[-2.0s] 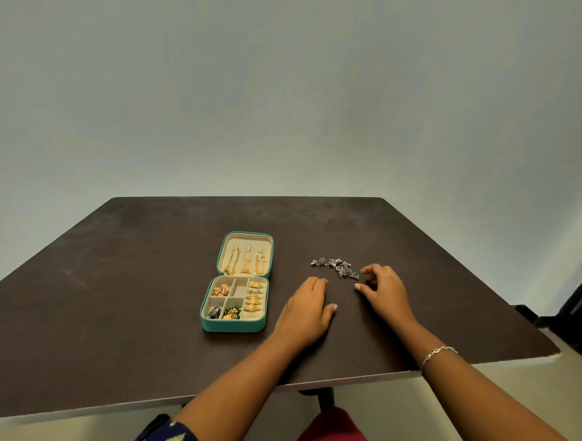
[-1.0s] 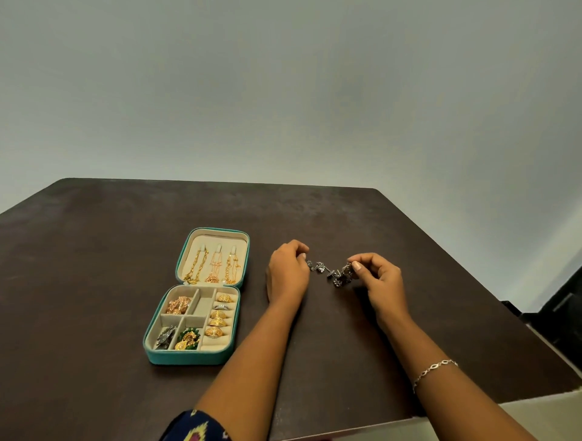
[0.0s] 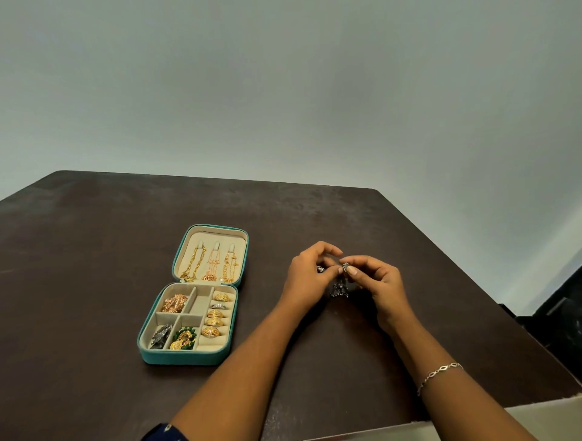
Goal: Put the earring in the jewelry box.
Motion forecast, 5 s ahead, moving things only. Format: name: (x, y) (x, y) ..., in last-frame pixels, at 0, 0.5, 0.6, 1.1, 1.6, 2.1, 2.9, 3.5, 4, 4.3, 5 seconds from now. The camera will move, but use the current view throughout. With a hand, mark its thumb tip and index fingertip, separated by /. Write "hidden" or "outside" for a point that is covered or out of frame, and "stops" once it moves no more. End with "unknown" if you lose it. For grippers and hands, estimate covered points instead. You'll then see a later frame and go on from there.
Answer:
silver dangling earring: (344, 271) (350, 268) (348, 265) (348, 266) (346, 267) (322, 256) (319, 252) (287, 241) (290, 260) (292, 272) (299, 305)
silver dangling earring: hidden hidden hidden hidden hidden hidden hidden hidden (316, 262) (323, 267) (334, 262)
left hand: (340, 267)/(343, 256) (347, 274)/(348, 267) (342, 268)/(344, 264) (341, 267)/(343, 263) (347, 272)/(344, 262) (329, 245)/(334, 239) (308, 229)/(324, 234) (272, 225)/(287, 225) (297, 233)/(303, 230) (311, 252)/(314, 241) (308, 280)/(315, 271)
right hand: (346, 269)/(341, 262) (353, 266)/(351, 256) (355, 265)/(351, 257) (355, 267)/(352, 259) (348, 270)/(348, 255) (355, 266)/(354, 253) (344, 277)/(343, 277) (308, 267)/(307, 251) (325, 256)/(323, 256) (331, 262)/(329, 261) (346, 244)/(345, 243)

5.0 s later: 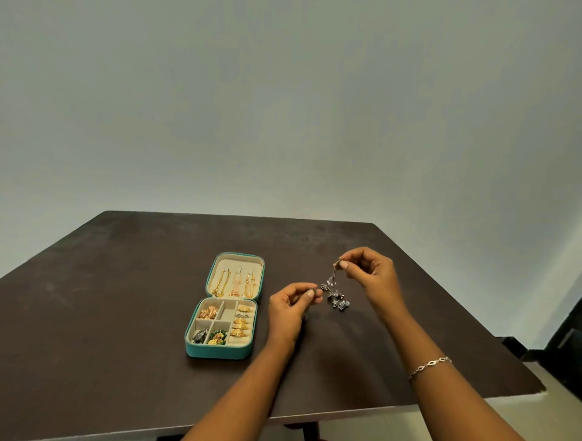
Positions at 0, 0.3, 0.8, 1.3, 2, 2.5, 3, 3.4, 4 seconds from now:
silver dangling earring: (306, 314) (309, 318) (233, 307) (205, 277) (200, 271) (180, 263) (182, 264) (190, 269) (189, 270)
silver dangling earring: (332, 278) (335, 276) (312, 286) (269, 292) (216, 281) (189, 304) (204, 299) (205, 305) (207, 314)
left hand: (313, 294)/(318, 286) (312, 292)/(319, 285) (238, 278)/(250, 269) (208, 251)/(219, 247) (195, 238)/(211, 246) (182, 230)/(190, 235) (186, 234)/(193, 237) (191, 253)/(200, 244) (189, 252)/(200, 244)
right hand: (341, 264)/(340, 263) (343, 259)/(343, 259) (323, 265)/(315, 263) (287, 260)/(280, 257) (250, 229)/(233, 251) (220, 255)/(209, 279) (235, 252)/(223, 274) (231, 264)/(221, 286) (218, 283)/(220, 299)

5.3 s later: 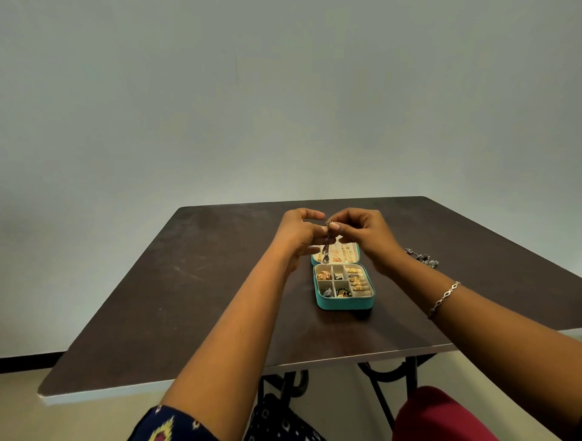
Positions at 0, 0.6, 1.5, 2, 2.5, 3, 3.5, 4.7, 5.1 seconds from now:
silver dangling earring: (326, 244) (337, 261) hidden hidden hidden hidden hidden hidden hidden
silver dangling earring: hidden hidden hidden hidden hidden (426, 259) (435, 256) (412, 249) (408, 255)
left hand: (325, 230)/(326, 217) (323, 227)/(326, 225) (356, 248)/(361, 245) (421, 277)/(432, 277) (418, 264)/(424, 262) (419, 254)/(426, 253) (447, 265)/(440, 251) (411, 238)/(415, 231) (408, 237)/(410, 232)
right hand: (331, 224)/(327, 223) (335, 245)/(333, 244) (406, 254)/(403, 253) (450, 270)/(448, 268) (444, 261)/(434, 256) (433, 257)/(433, 257) (440, 252)/(440, 252) (429, 254)/(427, 250) (417, 258)/(419, 257)

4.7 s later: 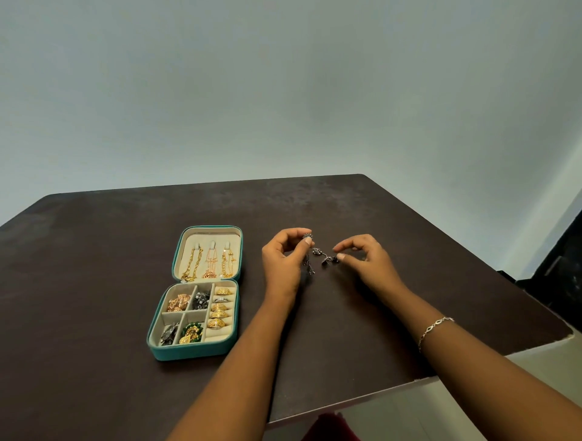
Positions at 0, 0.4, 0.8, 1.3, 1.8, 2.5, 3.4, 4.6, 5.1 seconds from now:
silver dangling earring: (308, 255) (304, 262) (307, 251) (310, 266) (309, 271) (306, 291) (111, 288) (94, 292) (124, 293)
silver dangling earring: (326, 257) (320, 255) (324, 253) (323, 270) (323, 270) (343, 263) (214, 289) (183, 292) (196, 297)
left hand: (309, 240)/(312, 231) (306, 237)/(309, 232) (311, 246)/(314, 235) (322, 257)/(321, 248) (322, 258)/(318, 251) (306, 268)/(312, 263) (108, 245)/(115, 243) (99, 246)/(100, 243) (128, 264)/(125, 261)
right hand: (338, 256)/(334, 251) (325, 260)/(328, 258) (334, 245)/(330, 249) (327, 250)/(322, 251) (321, 255)/(323, 255) (346, 236)/(348, 239) (216, 249)/(218, 251) (184, 266)/(183, 268) (192, 289)/(199, 288)

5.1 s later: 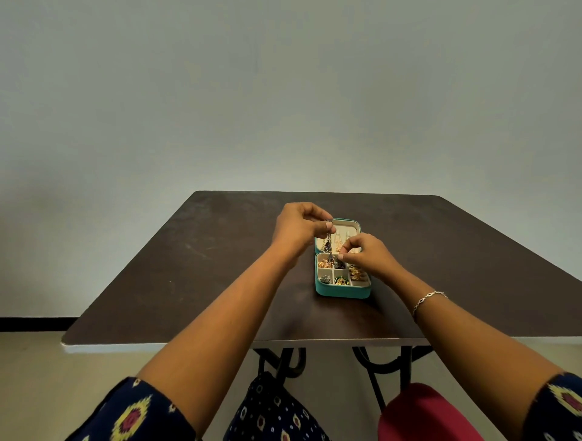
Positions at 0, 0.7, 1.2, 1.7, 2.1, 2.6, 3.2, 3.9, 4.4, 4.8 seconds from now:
silver dangling earring: (327, 240) (325, 244) (338, 246) (340, 256) (338, 262) hidden hidden hidden hidden hidden
left hand: (331, 224)/(331, 221) (325, 228)/(321, 217) (327, 250)/(319, 233) (326, 263)/(315, 248) (333, 273)/(323, 253) (333, 278)/(320, 252) (334, 277)/(322, 253) (338, 283)/(320, 254) (340, 283)/(324, 259) (333, 262)/(315, 241)
right hand: (338, 255)/(340, 256) (324, 228)/(319, 224) (336, 230)/(332, 223) (337, 242)/(334, 236) (340, 255)/(332, 250) (360, 260)/(338, 264) (364, 258)/(338, 259) (375, 305)/(358, 280) (372, 283)/(355, 248) (379, 241)/(372, 229)

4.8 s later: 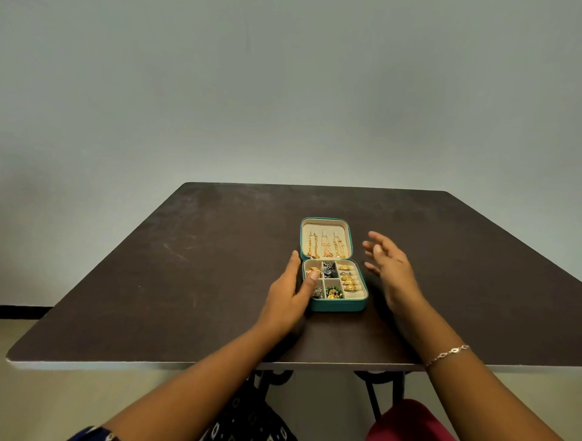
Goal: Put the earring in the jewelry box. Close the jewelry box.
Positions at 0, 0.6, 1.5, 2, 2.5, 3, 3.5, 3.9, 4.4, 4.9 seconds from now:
teal jewelry box: (332, 269) (332, 268) (333, 269) (334, 271) (334, 285) stops
left hand: (317, 271)/(300, 245) (309, 268)/(306, 238) (309, 232)/(317, 235) (297, 230)/(313, 241) (295, 237)/(312, 242) (292, 237)/(317, 240) (322, 255)/(324, 249) (301, 268)/(317, 252) (296, 260)/(306, 255) (306, 259)/(319, 258)
right hand: (373, 246)/(367, 232) (372, 237)/(349, 240) (380, 240)/(360, 237) (392, 240)/(360, 239) (373, 259)/(353, 269) (338, 321)/(339, 264) (337, 312)/(342, 258) stops

